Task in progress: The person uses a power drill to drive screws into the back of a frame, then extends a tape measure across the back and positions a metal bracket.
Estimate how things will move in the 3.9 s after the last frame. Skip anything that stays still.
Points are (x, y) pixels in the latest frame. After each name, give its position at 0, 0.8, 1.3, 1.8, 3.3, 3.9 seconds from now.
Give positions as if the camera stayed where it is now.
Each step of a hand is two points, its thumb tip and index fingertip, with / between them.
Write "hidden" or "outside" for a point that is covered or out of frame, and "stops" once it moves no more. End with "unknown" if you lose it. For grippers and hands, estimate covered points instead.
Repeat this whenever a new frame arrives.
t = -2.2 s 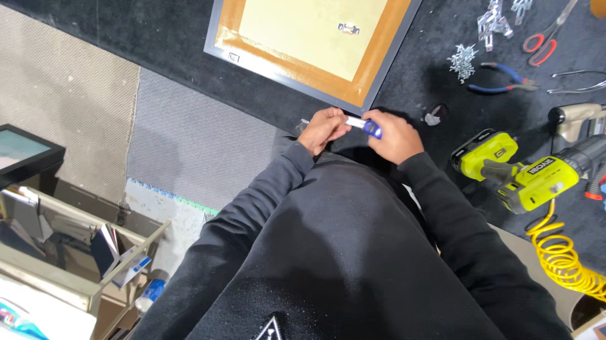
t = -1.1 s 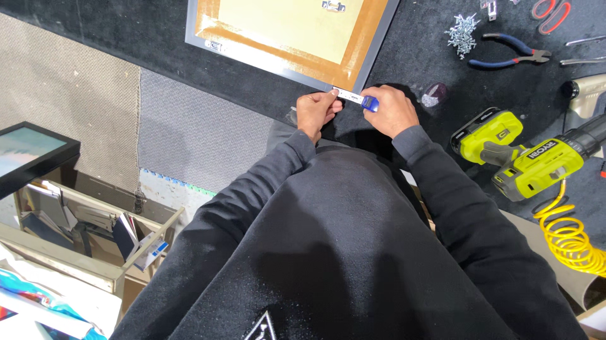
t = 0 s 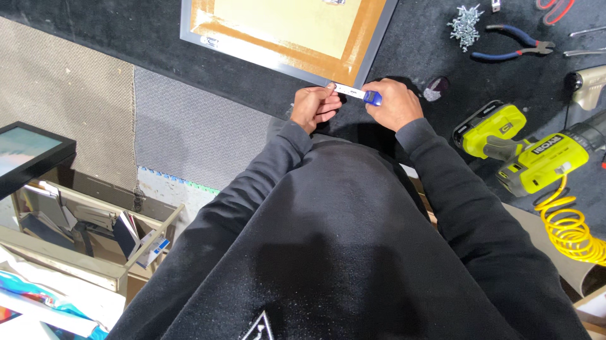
blue tape measure: (374, 98) (370, 112) (288, 146) (229, 100) (176, 37) (163, 42)
left hand: (334, 84)/(336, 93) (333, 94)/(340, 100) (301, 124)/(306, 136) (244, 90)/(243, 100) (162, 19)/(167, 31) (165, 30)/(170, 42)
right hand: (369, 106)/(360, 90) (358, 119)/(354, 102) (303, 107)/(308, 99) (332, 91)/(338, 96) (344, 99)/(349, 98) (338, 90)/(340, 88)

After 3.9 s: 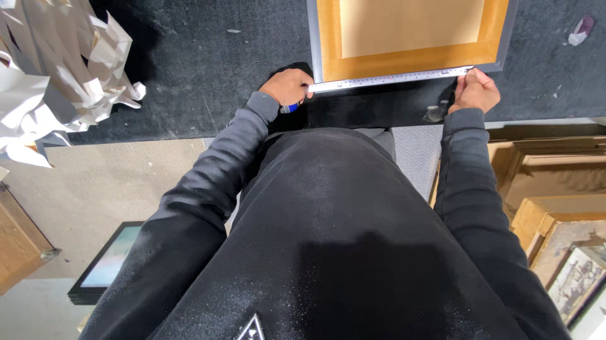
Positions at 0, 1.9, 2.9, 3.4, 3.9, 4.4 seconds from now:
blue tape measure: (292, 103) (294, 104) (427, 108) (563, 62) (588, 43) (596, 40)
small metal hanger bracket: outside outside outside outside outside (474, 68)
left hand: (302, 90)/(309, 100) (308, 100)/(313, 111) (464, 108)/(452, 119) (554, 37)/(564, 7) (472, 2)/outside (485, 71)/(484, 62)
right hand: (471, 72)/(473, 68) (467, 78)/(466, 78) (544, 82)/(529, 78) (591, 56)/(592, 44) (597, 61)/outside outside

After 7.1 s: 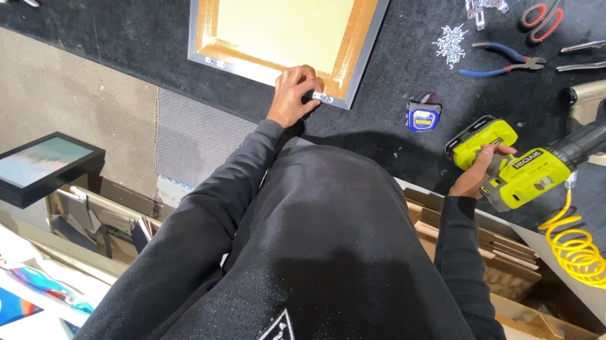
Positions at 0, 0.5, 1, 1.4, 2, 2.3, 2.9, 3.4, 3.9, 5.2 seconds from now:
lime green cordless drill: (511, 168) (508, 174) (507, 174) (506, 174) (506, 172) (505, 172) (506, 172) (507, 183) (478, 190) (352, 185)
small silver screw: hidden hidden hidden hidden hidden hidden hidden hidden (448, 36) (331, 63)
left hand: (319, 103)/(319, 93) (317, 102)/(318, 94) (318, 103)/(323, 88) (320, 103)/(323, 90) (319, 102)/(321, 95) (319, 102)/(319, 95) (319, 70)/(330, 64) (431, 41)/(435, 43) (447, 37)/(454, 31) (329, 56)/(336, 49)
right hand: (491, 150)/(505, 142) (488, 150)/(505, 146) (488, 152)/(504, 146) (490, 152)/(505, 147) (493, 154)/(503, 144) (489, 153)/(505, 146) (491, 157)/(506, 154) (480, 172)/(498, 169) (451, 190)/(469, 179) (357, 177)/(375, 172)

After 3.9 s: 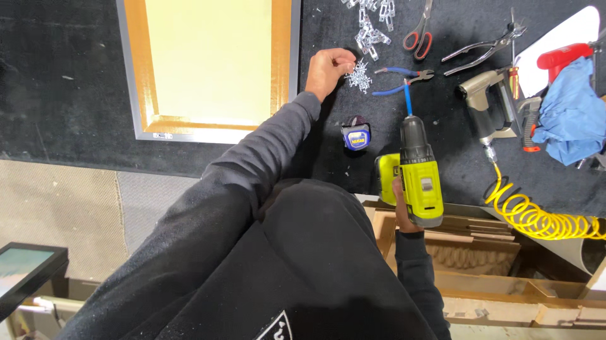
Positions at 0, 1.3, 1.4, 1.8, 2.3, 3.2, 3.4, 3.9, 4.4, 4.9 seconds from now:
lime green cordless drill: (415, 179) (335, 191) (328, 191) (307, 194) (295, 172) (264, 168) (270, 167) (270, 163) (274, 161) (275, 161)
small silver screw: (352, 65) (285, 101) (280, 102) (270, 117) (282, 136) (262, 139) (264, 140) stops
left hand: (352, 66)/(355, 61) (258, 104)/(263, 96) (251, 105)/(257, 98) (247, 122)/(252, 117) (262, 135)/(277, 138) (269, 138)/(275, 130) (261, 139)/(268, 127) (260, 133)/(266, 99) stops
right hand: (402, 186)/(413, 173) (315, 198)/(329, 189) (314, 198)/(326, 191) (285, 206)/(306, 195) (275, 181)/(305, 175) (251, 180)/(279, 178) (252, 180)/(284, 178) (263, 182)/(281, 170) (267, 181)/(286, 161) (268, 181)/(290, 167)

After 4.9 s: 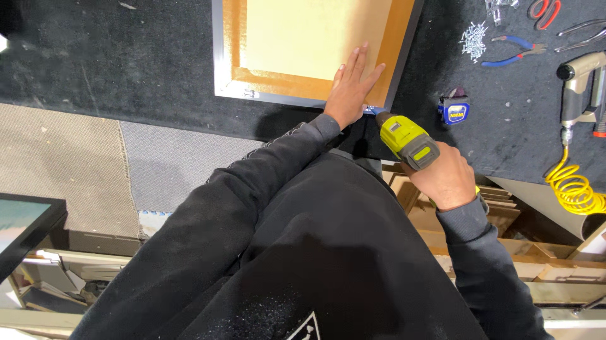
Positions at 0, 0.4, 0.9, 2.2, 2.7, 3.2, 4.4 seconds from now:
lime green cordless drill: (408, 144) (410, 142) (410, 142) (512, 195) (471, 229) (465, 221) (418, 189)
left hand: (355, 98)/(383, 65) (357, 99)/(383, 64) (356, 98)/(382, 65) (376, 73)/(395, 67) (453, 34)/(460, 38) (477, 50)/(473, 56) (351, 108)/(356, 101)
right hand: (404, 166)/(422, 151) (403, 165)/(422, 151) (406, 164)/(422, 147) (488, 198)/(512, 179) (451, 226)/(454, 220) (447, 219)/(466, 211) (395, 201)/(411, 185)

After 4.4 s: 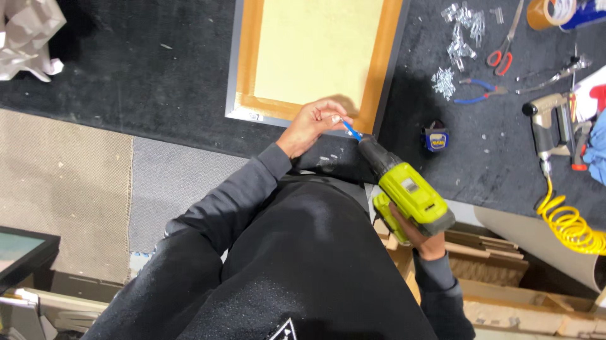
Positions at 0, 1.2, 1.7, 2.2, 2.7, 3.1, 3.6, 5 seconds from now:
lime green cordless drill: (406, 195) (391, 152) (389, 150) (384, 148) (385, 147) (384, 147) (384, 145) (436, 152)
small silver screw: (341, 120) (349, 133) (350, 133) (349, 132) (345, 131) (345, 129) (345, 128) hidden
left hand: (341, 118)/(346, 111) (339, 130)/(357, 131) (338, 132)/(357, 130) (337, 133)/(356, 131) (344, 124)/(357, 127) (346, 124)/(356, 127) (347, 125)/(356, 128) (345, 129)/(356, 127)
right hand: (386, 207)/(400, 193) (385, 164)/(403, 156) (381, 159)/(401, 155) (378, 158)/(396, 156) (377, 156)/(395, 152) (377, 154)/(394, 152) (375, 155)/(394, 152) (432, 173)/(443, 161)

